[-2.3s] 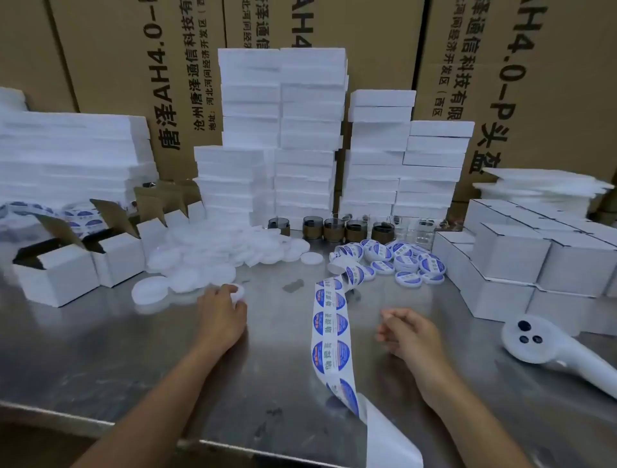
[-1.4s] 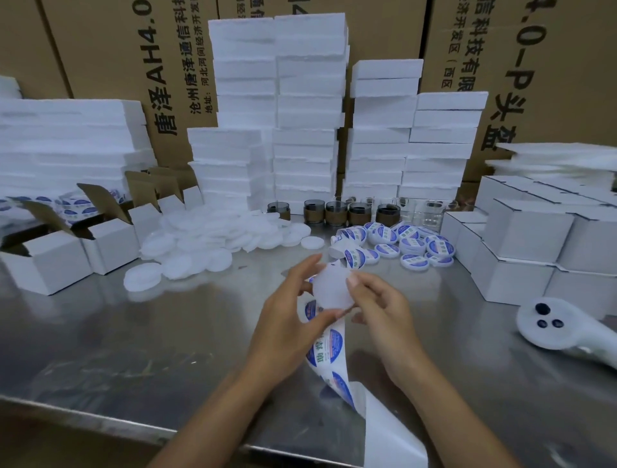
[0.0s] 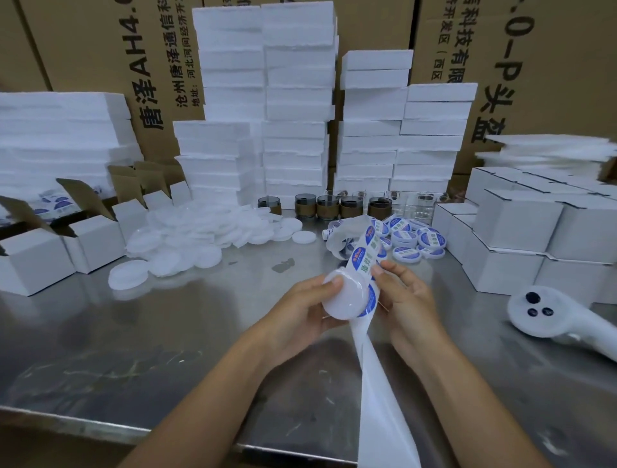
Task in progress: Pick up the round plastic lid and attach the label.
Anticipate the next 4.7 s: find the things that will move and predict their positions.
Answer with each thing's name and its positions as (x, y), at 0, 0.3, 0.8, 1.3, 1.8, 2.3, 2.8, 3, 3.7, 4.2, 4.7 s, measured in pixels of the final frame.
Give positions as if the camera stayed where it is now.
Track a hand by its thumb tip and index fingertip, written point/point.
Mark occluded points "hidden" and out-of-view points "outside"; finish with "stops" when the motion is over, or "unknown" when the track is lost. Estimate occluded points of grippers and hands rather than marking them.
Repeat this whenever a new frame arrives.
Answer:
round white plastic lid: (344, 293) (340, 280) (323, 275) (323, 275) (329, 274) (330, 284) (326, 281) (326, 278) (340, 285) stops
backing strip of blue labels: (363, 304) (356, 299) (346, 306) (342, 310) (344, 315) (348, 320) (349, 320) (349, 320) (351, 320) (348, 322) (346, 324)
round blue and white label: hidden hidden hidden hidden hidden (355, 302) (348, 293) (346, 297) (344, 275) (341, 283) (343, 284)
left hand: (346, 278)/(364, 277) (336, 269)/(352, 272) (320, 262)/(333, 263) (320, 263)/(338, 264) (323, 262)/(340, 262) (323, 268)/(342, 276) (318, 266)/(338, 271) (317, 264)/(336, 267) (339, 273)/(357, 269) (323, 269)/(351, 273) (325, 268)/(351, 275)
right hand: (368, 268)/(374, 264) (362, 266)/(367, 260) (345, 284)/(340, 267) (339, 292)/(342, 266) (337, 299)/(339, 282) (345, 299)/(346, 290) (354, 308)/(352, 309) (361, 306)/(361, 313) (353, 277)/(357, 272) (345, 283)/(354, 276) (343, 279)/(355, 277)

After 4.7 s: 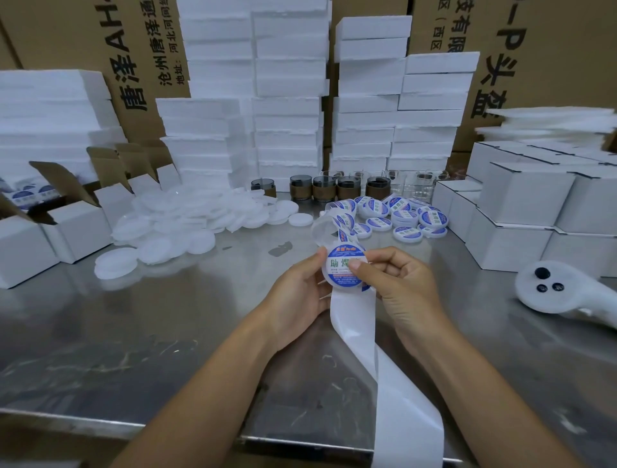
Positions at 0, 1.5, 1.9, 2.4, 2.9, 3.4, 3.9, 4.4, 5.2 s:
round white plastic lid: (344, 266) (351, 268) (343, 270) (340, 278) (343, 266) (349, 259) (346, 257) (382, 226) (410, 229)
backing strip of blue labels: (353, 307) (359, 310) (338, 304) stops
round blue and white label: (346, 265) (351, 268) (343, 270) (340, 278) (343, 266) (349, 259) (346, 257) (382, 225) (410, 228)
left hand: (326, 249)/(354, 256) (352, 260)/(367, 262) (343, 261)/(354, 266) (344, 257)/(357, 265) (351, 266)/(355, 259) (337, 257)/(347, 261) (339, 256)/(341, 256) (337, 255)/(343, 248) (340, 255)/(336, 247)
right hand: (346, 260)/(359, 258) (353, 259)/(366, 259) (352, 266)/(365, 259) (348, 258)/(344, 264) (356, 257)/(354, 259) (362, 254)/(363, 244) (360, 254)/(360, 241) (390, 229)/(393, 222) (407, 238)/(398, 227)

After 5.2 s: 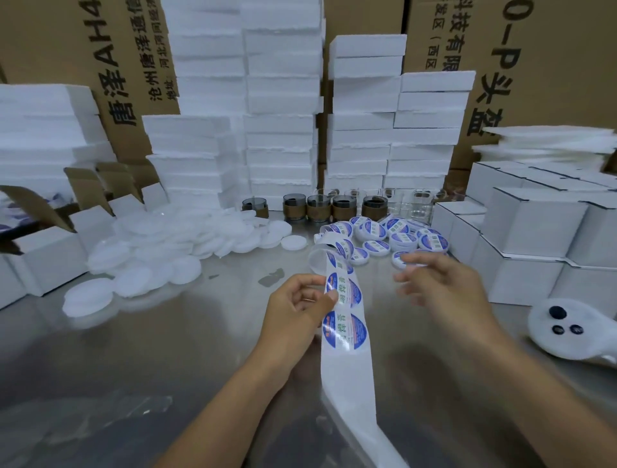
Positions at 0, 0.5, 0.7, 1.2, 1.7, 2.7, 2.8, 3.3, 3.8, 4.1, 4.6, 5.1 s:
round white plastic lid: (413, 258) (428, 258) stops
round white plastic lid: (185, 269) (185, 269) (185, 270) (186, 272) (187, 274) (319, 284) (323, 287) (306, 296) (283, 295) (293, 311) (298, 319) (298, 321)
backing strip of blue labels: (345, 334) (345, 334) (345, 334) (345, 334) (345, 334) (345, 334) (345, 334) (345, 334) (334, 328) (340, 316) (337, 318) (335, 322)
round blue and white label: (413, 257) (427, 257) stops
round blue and white label: (344, 330) (344, 330) (344, 330) (344, 330) (344, 330) (344, 330) (344, 330) (344, 330) (335, 328) (341, 316) stops
left hand: (335, 291)/(331, 281) (238, 271)/(245, 269) (181, 267)/(191, 259) (199, 266)/(199, 247) (193, 262)/(204, 248) (300, 270)/(296, 257) (303, 272)/(304, 261) (311, 272)/(322, 271) (283, 271)/(291, 270) (300, 282)/(308, 280) (326, 297)/(327, 295) (330, 295)/(334, 297)
right hand: (408, 271)/(399, 259) (389, 307)/(376, 302) (385, 298)/(373, 294) (386, 297)/(374, 293) (387, 297)/(377, 294) (337, 275)/(337, 265) (333, 270)/(334, 267) (332, 283)/(342, 296) (341, 305)/(349, 296) (348, 292)/(349, 282) (347, 285)/(337, 276) (333, 299)/(333, 280)

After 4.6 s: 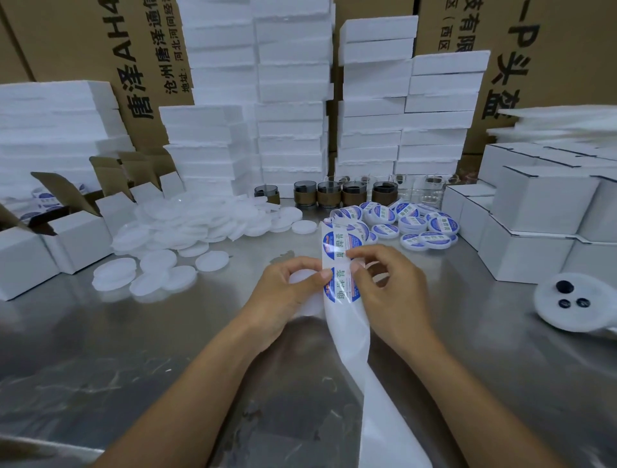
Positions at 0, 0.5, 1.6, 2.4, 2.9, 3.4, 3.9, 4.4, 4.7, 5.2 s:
round white plastic lid: (307, 291) (306, 292) (306, 292) (267, 257) (296, 264) (319, 277) (323, 277) (325, 277) stops
backing strip of blue labels: (343, 290) (340, 294) (340, 299) (312, 281) (342, 323) stops
round blue and white label: (343, 285) (342, 281) (342, 289) (378, 230) (375, 229) (321, 271) (322, 275) (323, 277) stops
left hand: (333, 271)/(334, 270) (336, 268)/(341, 270) (328, 266)/(333, 274) (290, 238)/(281, 239) (286, 230)/(305, 239) (298, 232)/(336, 251) (309, 241)/(338, 250) (332, 269)/(340, 251) stops
right hand: (353, 260)/(343, 251) (340, 273)/(340, 256) (349, 280)/(343, 281) (390, 243)/(395, 235) (392, 240)/(388, 227) (324, 268)/(332, 266) (327, 269)/(334, 271) (330, 270)/(338, 271) (331, 269)/(340, 273) (332, 274)/(341, 277)

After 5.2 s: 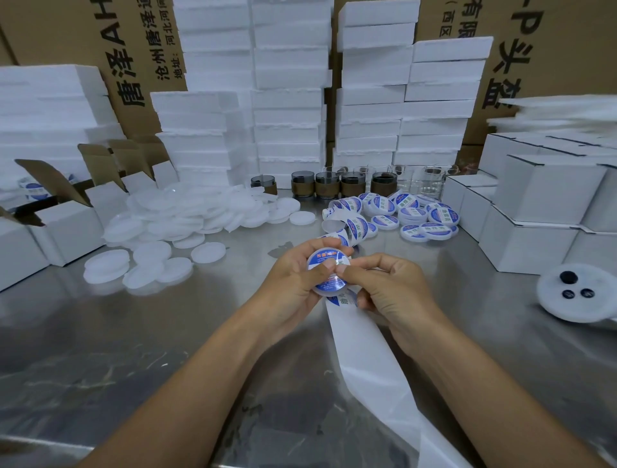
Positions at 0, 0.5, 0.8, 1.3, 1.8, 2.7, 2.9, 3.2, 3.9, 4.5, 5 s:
round white plastic lid: (329, 271) (326, 269) (328, 271) (331, 273) (340, 257) (333, 254) (338, 252) (334, 251) (329, 259) (442, 234) (435, 239)
round blue and white label: (329, 270) (326, 269) (328, 271) (331, 273) (340, 257) (333, 254) (338, 252) (334, 251) (329, 259) (442, 233) (435, 238)
left hand: (337, 262)/(343, 245) (333, 259)/(340, 242) (331, 254)/(344, 245) (331, 253)/(351, 240) (334, 250)/(340, 251) (347, 272)/(337, 239) (338, 258)/(337, 240) (328, 245)/(337, 245) (322, 243)/(328, 248) (313, 251)/(318, 246) (316, 248)/(319, 245)
right hand: (333, 266)/(342, 268) (341, 254)/(340, 264) (340, 261)/(344, 267) (334, 249)/(341, 262) (343, 244)/(345, 250) (343, 252)/(344, 234) (345, 250)/(350, 229) (341, 251)/(348, 226) (336, 261)/(342, 253) (444, 238)/(446, 235) (450, 242)/(446, 225)

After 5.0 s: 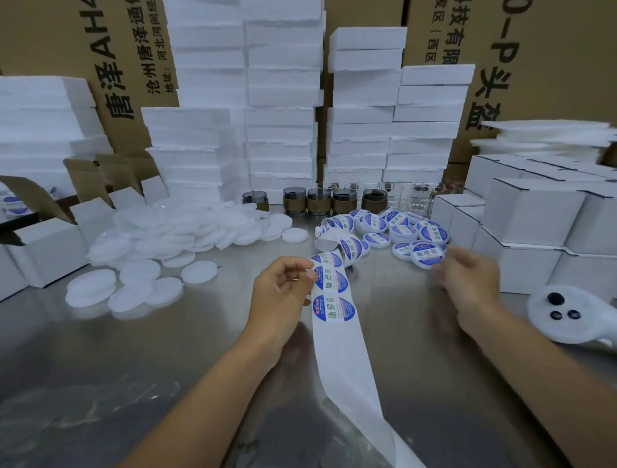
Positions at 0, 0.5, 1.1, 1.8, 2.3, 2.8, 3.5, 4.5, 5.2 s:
round white plastic lid: (200, 272) (200, 272) (210, 273) (307, 257) (316, 269) (287, 270) (307, 306) (312, 307) (304, 305)
backing strip of blue labels: (335, 323) (335, 323) (335, 323) (335, 323) (335, 323) (326, 328) (344, 303) (348, 314) (349, 319)
left hand: (312, 269)/(315, 267) (288, 272)/(293, 267) (209, 280)/(204, 278) (283, 245)/(300, 245) (317, 253)/(331, 242) (285, 251)/(298, 243) (315, 271)/(329, 274) (329, 282)/(339, 279) (328, 279)/(329, 289)
right hand: (442, 262)/(438, 245) (375, 275)/(369, 264) (367, 278)/(360, 272) (338, 258)/(338, 243) (325, 265)/(327, 264) (329, 289)/(343, 275) (346, 269)/(357, 260) (335, 283)/(336, 268) (336, 297)/(337, 289)

